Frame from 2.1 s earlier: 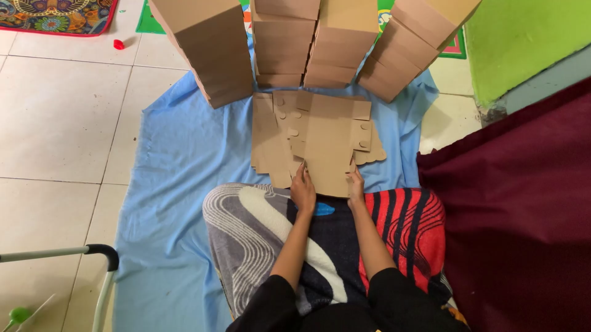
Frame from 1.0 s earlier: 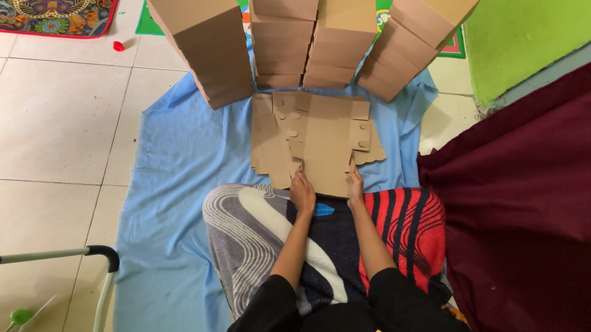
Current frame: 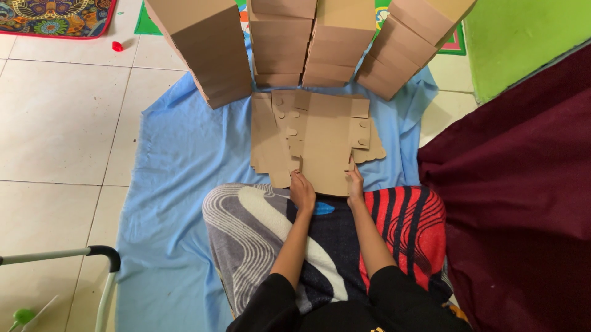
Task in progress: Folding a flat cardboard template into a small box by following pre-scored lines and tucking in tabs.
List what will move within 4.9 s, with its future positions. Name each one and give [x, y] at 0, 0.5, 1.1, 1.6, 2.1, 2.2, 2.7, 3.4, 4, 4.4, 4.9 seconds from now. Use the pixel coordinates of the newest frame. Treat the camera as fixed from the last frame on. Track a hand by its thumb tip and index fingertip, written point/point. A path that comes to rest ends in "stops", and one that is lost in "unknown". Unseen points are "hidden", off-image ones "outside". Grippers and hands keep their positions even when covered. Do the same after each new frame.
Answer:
left hand: [297, 172]/[301, 173] [297, 171]/[300, 173] [297, 172]/[300, 173] [299, 172]/[300, 172] [296, 171]/[300, 173] [297, 172]/[300, 173] [296, 176]/[292, 169] [294, 175]/[286, 168] [296, 172]/[303, 178] stops

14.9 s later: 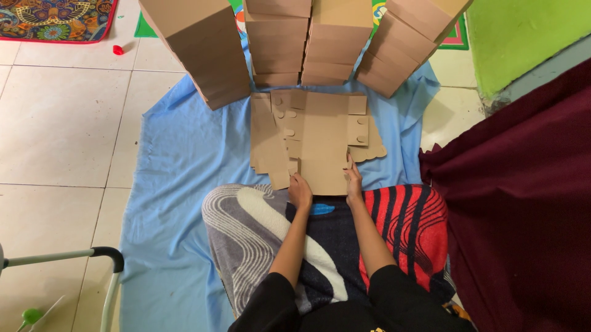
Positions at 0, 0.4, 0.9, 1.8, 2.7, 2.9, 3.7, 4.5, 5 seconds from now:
brown die-cut cardboard box template: [325, 142] [325, 143] [326, 143] [327, 143] [322, 142] [320, 141] [319, 139] [324, 144] [319, 165]
left hand: [296, 173]/[301, 181] [296, 173]/[301, 179] [294, 175]/[300, 180] [303, 172]/[301, 173] [346, 149]/[341, 144] [347, 146]/[340, 133] [335, 146]/[336, 137] [337, 158]/[336, 157] [333, 149]/[333, 147]
right hand: [346, 169]/[351, 153] [346, 169]/[351, 153] [346, 170]/[351, 153] [347, 170]/[353, 154] [345, 167]/[346, 159] [343, 165]/[344, 160] [347, 167]/[347, 168] stops

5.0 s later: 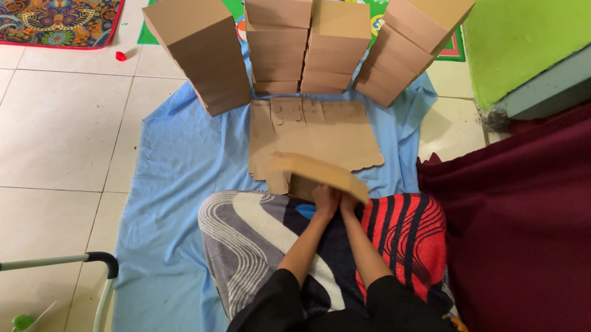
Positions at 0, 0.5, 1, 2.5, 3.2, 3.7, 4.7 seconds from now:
brown die-cut cardboard box template: [319, 175] [314, 172] [303, 132] [308, 149] [312, 146] [308, 148] [307, 148]
left hand: [333, 161]/[332, 159] [336, 160]/[336, 158] [321, 137]/[325, 128] [283, 161]/[284, 164] [286, 173]/[276, 161] [283, 175]/[282, 167] [334, 188]/[335, 186]
right hand: [345, 179]/[343, 182] [342, 173]/[342, 172] [336, 183]/[341, 176] [332, 135]/[335, 111] [349, 180]/[356, 171] [342, 182]/[344, 176] [351, 178]/[341, 179]

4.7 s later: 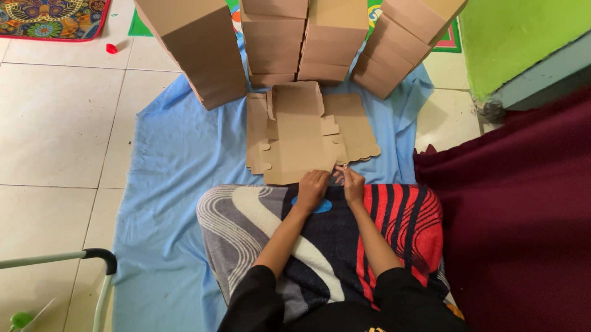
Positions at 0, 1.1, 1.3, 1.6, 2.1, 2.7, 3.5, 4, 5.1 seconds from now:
left hand: [329, 177]/[330, 175] [327, 182]/[332, 172] [322, 174]/[322, 167] [319, 177]/[320, 162] [323, 179]/[325, 170] [326, 180]/[329, 171] [327, 179]/[325, 169] stops
right hand: [345, 166]/[335, 167] [335, 172]/[338, 175] stops

